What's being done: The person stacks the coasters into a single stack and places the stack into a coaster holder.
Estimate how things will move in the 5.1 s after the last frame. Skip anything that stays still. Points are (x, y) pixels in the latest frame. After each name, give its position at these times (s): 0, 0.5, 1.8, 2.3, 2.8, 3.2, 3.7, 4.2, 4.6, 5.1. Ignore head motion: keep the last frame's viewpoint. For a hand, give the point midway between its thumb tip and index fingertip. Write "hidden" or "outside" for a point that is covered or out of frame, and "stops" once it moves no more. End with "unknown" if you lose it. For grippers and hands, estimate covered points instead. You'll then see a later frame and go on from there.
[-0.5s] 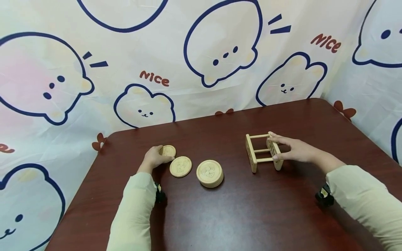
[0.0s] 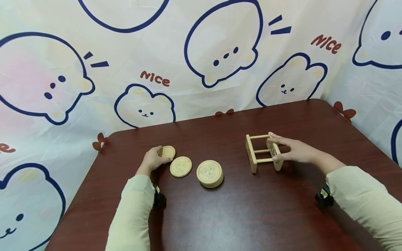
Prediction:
round wooden coaster: (166, 153) (167, 151) (187, 155) (196, 161) (203, 166) (207, 169) stops
left hand: (163, 151) (163, 149) (184, 154) (194, 159) (201, 163) (204, 166) stops

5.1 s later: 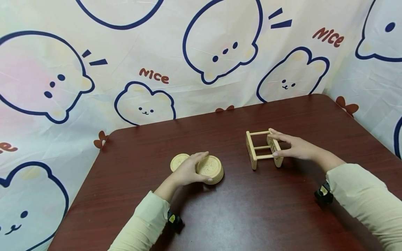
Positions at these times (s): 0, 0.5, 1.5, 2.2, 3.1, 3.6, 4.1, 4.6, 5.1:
left hand: (206, 165) (202, 162) (185, 157) (179, 160) (180, 162) (179, 162) (177, 162) (177, 159) (179, 158)

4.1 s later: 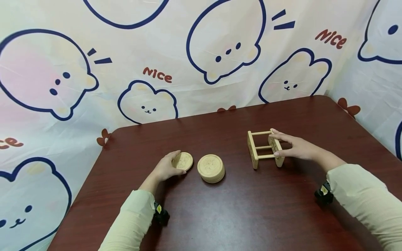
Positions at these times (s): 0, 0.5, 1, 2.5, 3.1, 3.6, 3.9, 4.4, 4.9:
round wooden coaster: (183, 162) (183, 159) (185, 157) (205, 162) (208, 164) stops
left hand: (179, 161) (179, 158) (181, 157) (201, 160) (205, 163) (207, 164) (206, 164) (207, 163) (202, 157)

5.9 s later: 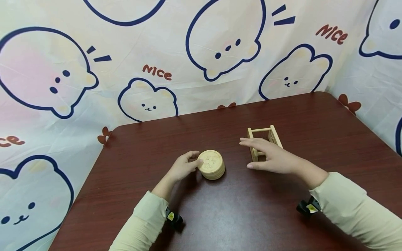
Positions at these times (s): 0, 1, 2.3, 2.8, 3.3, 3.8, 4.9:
right hand: (238, 154) (222, 165) (221, 164) (217, 163) (214, 163) (210, 164) (213, 157)

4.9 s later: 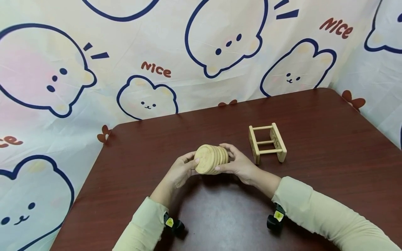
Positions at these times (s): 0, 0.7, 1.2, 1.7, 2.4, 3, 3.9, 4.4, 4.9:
stack of wooden coasters: (211, 159) (231, 147) (246, 142) (256, 138) (266, 133) (269, 131) (271, 131) (271, 135) (268, 139)
left hand: (198, 157) (214, 139) (229, 135) (239, 130) (252, 125) (257, 124) (260, 124) (261, 128) (259, 132)
right hand: (214, 156) (233, 143) (247, 138) (259, 134) (267, 128) (270, 127) (271, 126) (271, 130) (268, 134)

